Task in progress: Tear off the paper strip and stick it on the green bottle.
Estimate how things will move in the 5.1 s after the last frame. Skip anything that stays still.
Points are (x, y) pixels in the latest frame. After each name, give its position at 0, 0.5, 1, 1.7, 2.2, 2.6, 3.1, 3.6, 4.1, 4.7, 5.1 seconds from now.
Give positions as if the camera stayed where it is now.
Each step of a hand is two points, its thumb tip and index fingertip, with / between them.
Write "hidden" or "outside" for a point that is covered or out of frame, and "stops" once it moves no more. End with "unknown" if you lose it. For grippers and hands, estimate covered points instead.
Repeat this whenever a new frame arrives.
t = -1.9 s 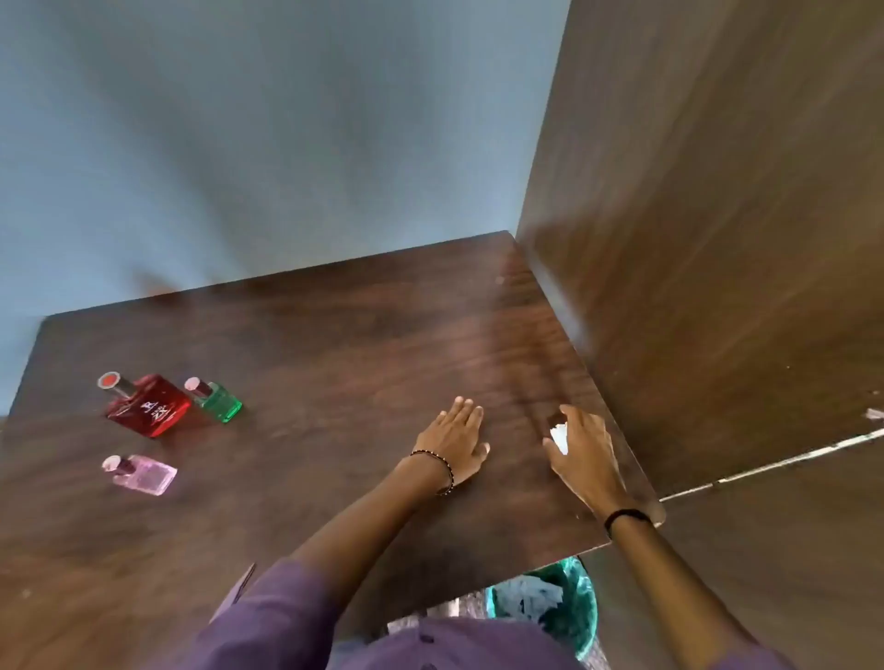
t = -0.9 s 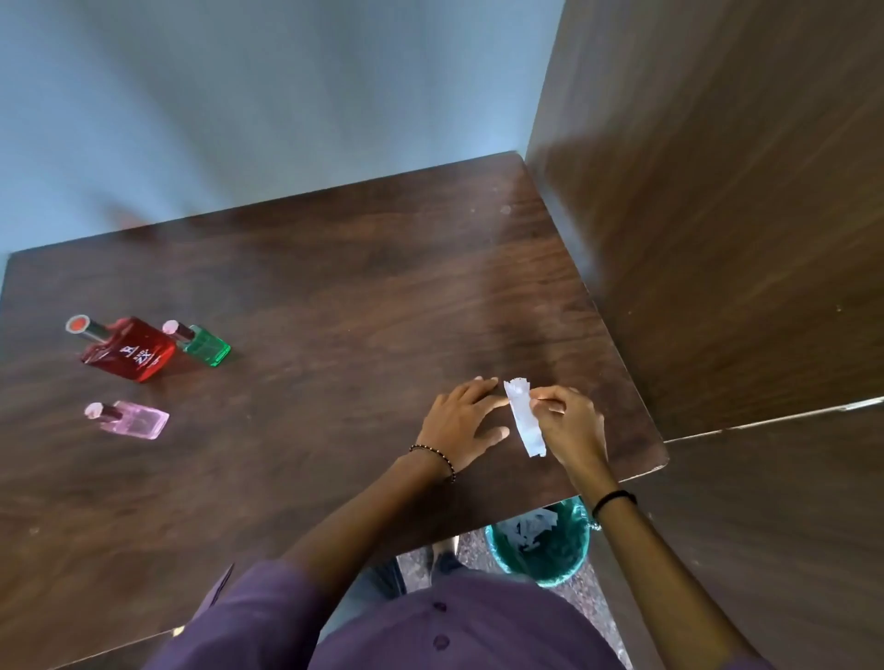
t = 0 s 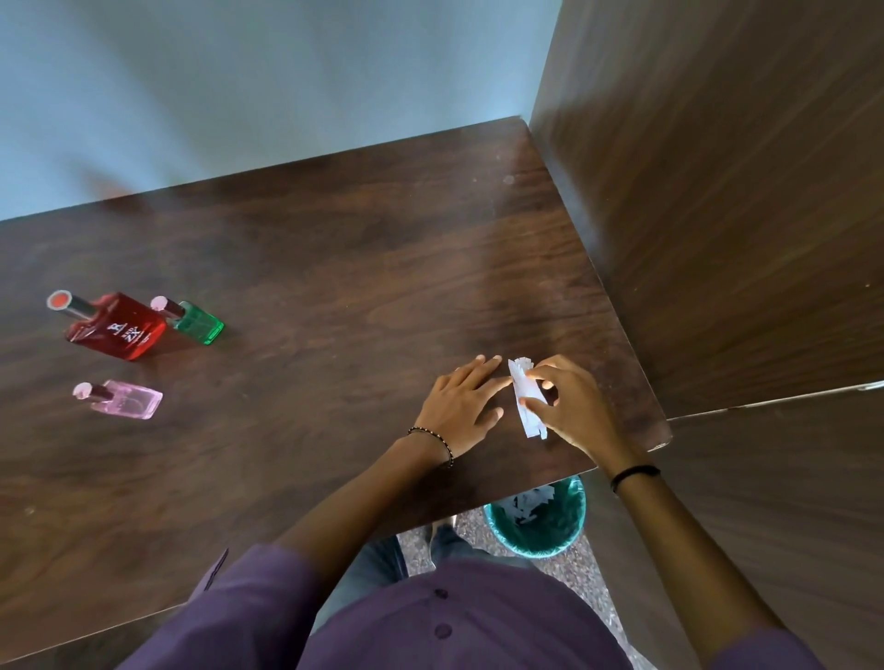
green perfume bottle: (196, 323) (196, 323) (196, 323) (196, 323) (196, 323) (196, 323) (196, 323) (196, 323) (196, 323) (274, 310) (344, 347)
metallic pink bottle cap: (167, 307) (167, 307) (167, 307) (167, 307) (167, 307) (167, 307) (167, 307) (167, 307) (167, 307) (245, 270) (301, 316)
stack of white paper strips: (529, 398) (528, 397) (525, 398) (523, 396) (524, 396) (525, 396) (518, 392) (511, 387) stops
small white paper strip: hidden hidden hidden hidden (540, 366) (562, 362) (455, 358) (345, 355) (274, 356) (280, 358) (308, 347)
left hand: (499, 404)/(508, 371) (496, 406)/(509, 371) (503, 419)/(516, 396) (505, 413)/(518, 383) (508, 409)/(520, 377) (508, 411)/(520, 381) (469, 346)/(481, 370) (338, 346)/(348, 352) (264, 345)/(274, 350) (273, 357)/(260, 351) (298, 350)/(307, 335)
right hand: (523, 399)/(528, 374) (528, 383)/(530, 374) (530, 374)/(528, 376) (531, 374)/(533, 373) (537, 367)/(539, 368) (559, 363)/(558, 372) (482, 372)/(476, 362) (368, 354)/(355, 347) (202, 338)/(193, 290) (257, 312)/(265, 309) (316, 342)/(322, 348)

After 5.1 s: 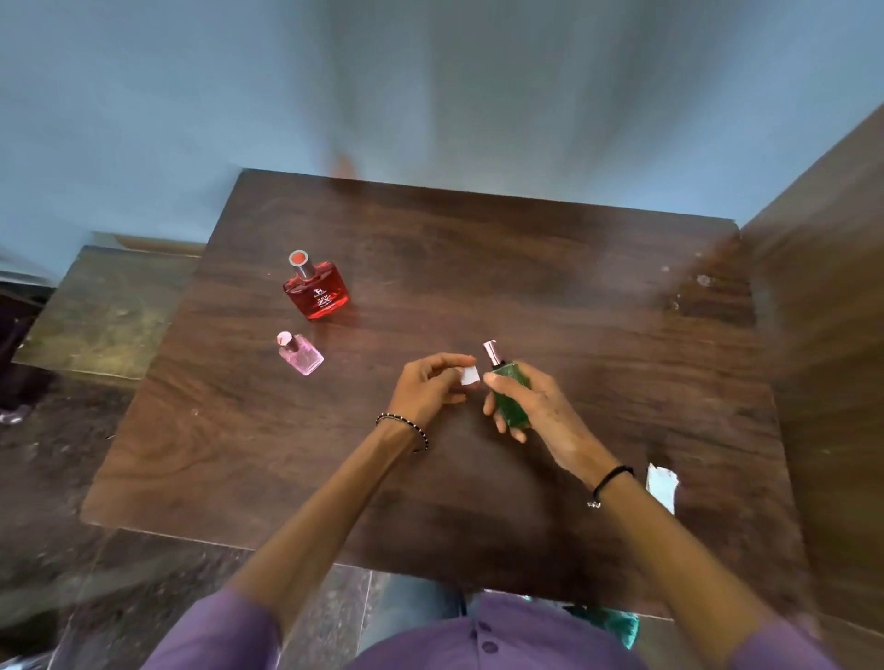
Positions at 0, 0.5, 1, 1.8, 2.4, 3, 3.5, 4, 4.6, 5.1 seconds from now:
green perfume bottle: (510, 392) (522, 421) (525, 403) (584, 408) (605, 397) (590, 399) (563, 398) (585, 408) (569, 425) (574, 424)
metallic pink bottle cap: (492, 352) (505, 385) (505, 373) (537, 354) (554, 367) (534, 367) (532, 368) (523, 370) (526, 390) (540, 398)
small white paper strip: (470, 374) hidden hidden (525, 360) (549, 376) (547, 369) (538, 376) (540, 370) (541, 394) (551, 397)
left hand: (459, 373)/(475, 364) (503, 364)/(508, 383) (511, 348)/(509, 366) (539, 330)/(540, 348) (552, 340)/(556, 353) (538, 344)/(543, 355) (537, 345)/(544, 357) (524, 348)/(535, 356) (526, 367)/(541, 375) (537, 370)/(554, 384)
right hand: (487, 377)/(485, 383) (496, 401)/(487, 405) (491, 394)/(502, 395) (553, 380)/(567, 338) (561, 376)/(587, 345) (561, 383)/(571, 356) (537, 375)/(546, 357) (554, 394)/(569, 370) (542, 414)/(544, 374) (548, 403)/(554, 381)

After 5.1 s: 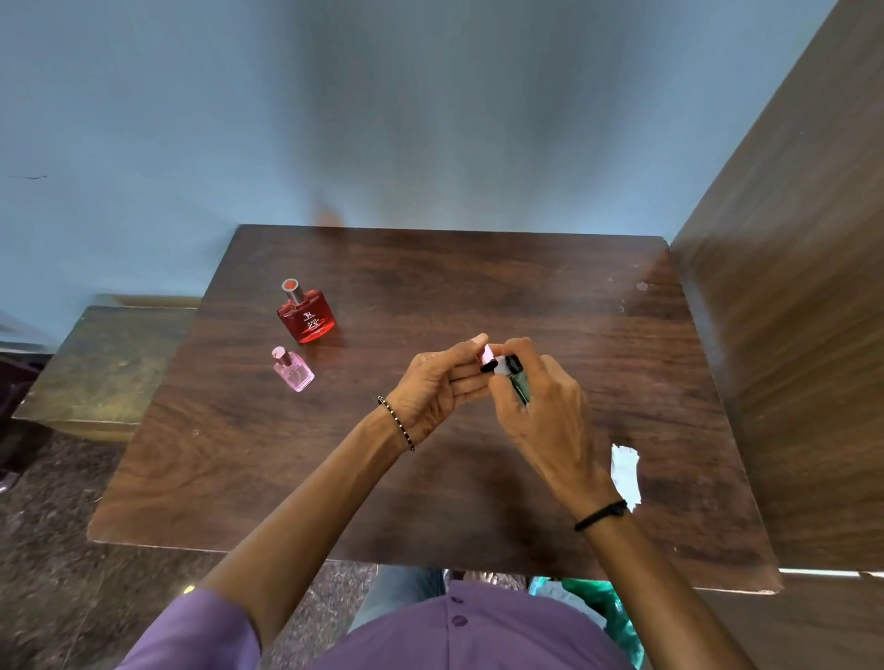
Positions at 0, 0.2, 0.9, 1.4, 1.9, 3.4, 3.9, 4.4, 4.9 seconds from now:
green perfume bottle: (522, 385) (530, 382) (586, 376) (547, 390) (535, 378) (452, 298) (443, 266) (439, 273) (441, 278)
metallic pink bottle cap: (488, 359) (492, 356) (504, 353) (507, 341) (513, 347) (442, 265) (452, 246) (442, 255) (440, 256)
small white paper strip: (501, 365) (507, 359) (521, 355) (521, 345) (524, 345) (429, 309) (440, 299) stops
left hand: (487, 342)/(503, 355) (490, 339)/(509, 351) (501, 333)/(516, 346) (503, 326)/(516, 340) (509, 334)/(517, 354) (420, 309)/(418, 300) (434, 297)/(417, 284) (435, 294)/(416, 281) (433, 309)/(413, 298)
right hand: (500, 370)/(503, 352) (508, 373)/(514, 347) (554, 367)/(585, 356) (516, 364)/(529, 372) (491, 377)/(533, 365) (439, 290)/(447, 287) (440, 270)/(441, 259) (434, 275)/(433, 265) (465, 306)/(461, 275)

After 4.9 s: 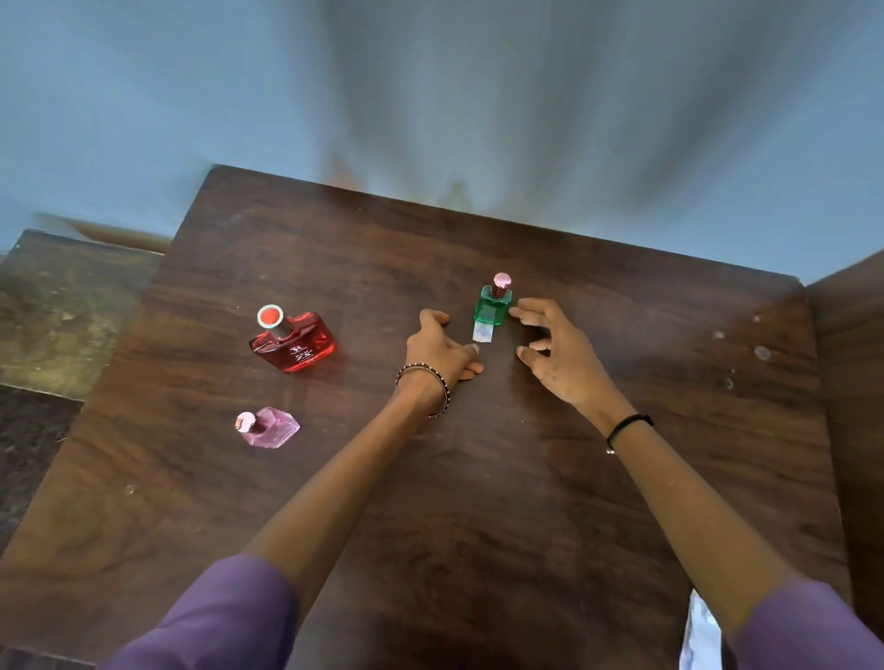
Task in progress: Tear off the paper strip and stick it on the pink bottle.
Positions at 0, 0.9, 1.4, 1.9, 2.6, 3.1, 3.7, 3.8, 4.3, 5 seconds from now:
stack of white paper strips: (700, 637) (700, 637) (700, 637) (676, 640) (674, 631) (675, 636) stops
left hand: (475, 348)/(448, 325) (615, 607)/(620, 599) (632, 627)/(639, 619) outside/(690, 642) outside/(690, 626) outside/(683, 624) (653, 668)/(693, 629) (653, 667)/(698, 631) (648, 667)/(692, 627) outside/(690, 630)
right hand: (520, 352)/(520, 304) (673, 642)/(683, 600) (686, 665)/(715, 617) (694, 646)/(712, 623) (677, 665)/(705, 613) (692, 648)/(691, 629) (706, 653)/(715, 636) (704, 655)/(713, 640) (700, 669)/(709, 636) (715, 640)/(711, 624)

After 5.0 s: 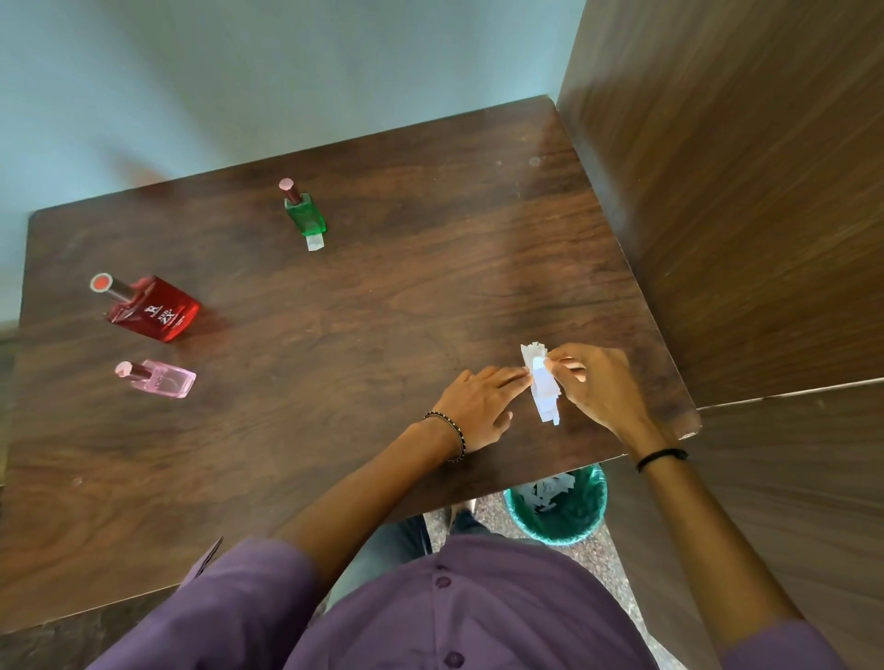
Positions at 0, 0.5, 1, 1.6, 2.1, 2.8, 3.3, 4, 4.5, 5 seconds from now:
stack of white paper strips: (541, 384) (542, 382) (541, 383) (541, 383) (515, 385) (513, 388) (510, 386) (509, 390) (508, 390) (503, 395)
left hand: (512, 406)/(530, 364) (515, 407)/(531, 374) (512, 404)/(529, 373) (514, 397)/(528, 374) (505, 365)/(517, 387) (505, 375)/(515, 383) (498, 374)/(510, 384) (498, 380)/(508, 387) (496, 376)/(502, 388) (501, 389)/(507, 366)
right hand: (550, 363)/(550, 357) (544, 362)/(554, 364) (545, 389)/(549, 360) (547, 357)/(545, 352) (525, 385)/(523, 371) (523, 390)/(522, 371) (523, 382)/(515, 367) (519, 381)/(516, 370) (514, 375)/(514, 367) (504, 379)/(508, 370)

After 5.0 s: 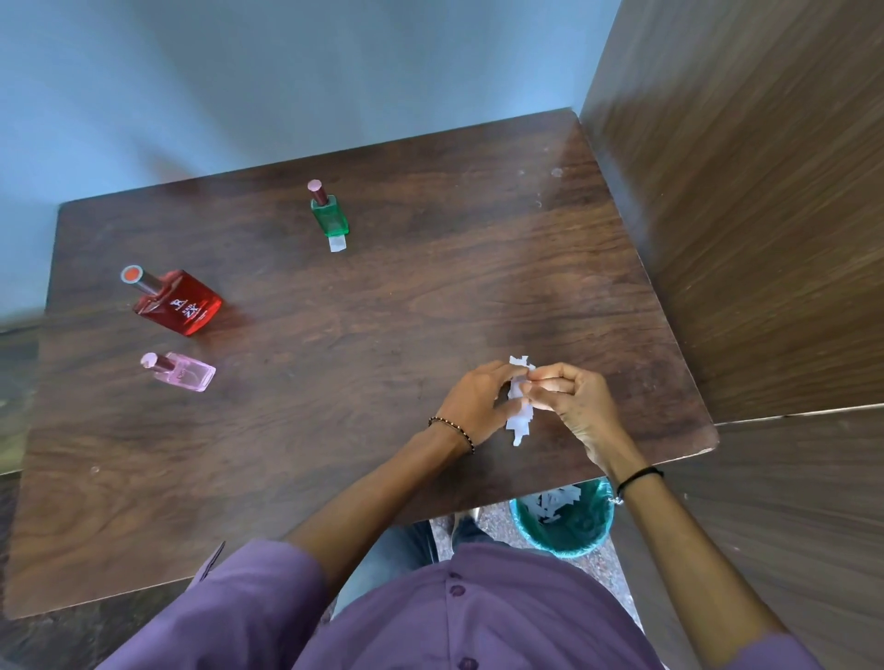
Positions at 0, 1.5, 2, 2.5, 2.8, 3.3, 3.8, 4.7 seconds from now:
stack of white paper strips: (519, 402) (514, 397) (516, 394) (517, 393) (518, 392) (529, 390) (550, 390) (598, 389)
small white paper strip: hidden hidden hidden hidden (529, 350) (556, 352) (581, 360) (449, 407)
left hand: (518, 396)/(524, 374) (505, 403)/(503, 390) (502, 403)/(501, 395) (505, 402)/(497, 408) (500, 409)/(498, 407) (513, 406)/(514, 391) (554, 392)/(572, 396) (445, 400)/(451, 399)
right hand: (522, 386)/(526, 378) (527, 396)/(519, 382) (532, 375)/(524, 376) (524, 369)/(530, 374) (532, 351)/(542, 357) (553, 360)/(564, 356) (580, 369)/(592, 366) (464, 412)/(464, 408)

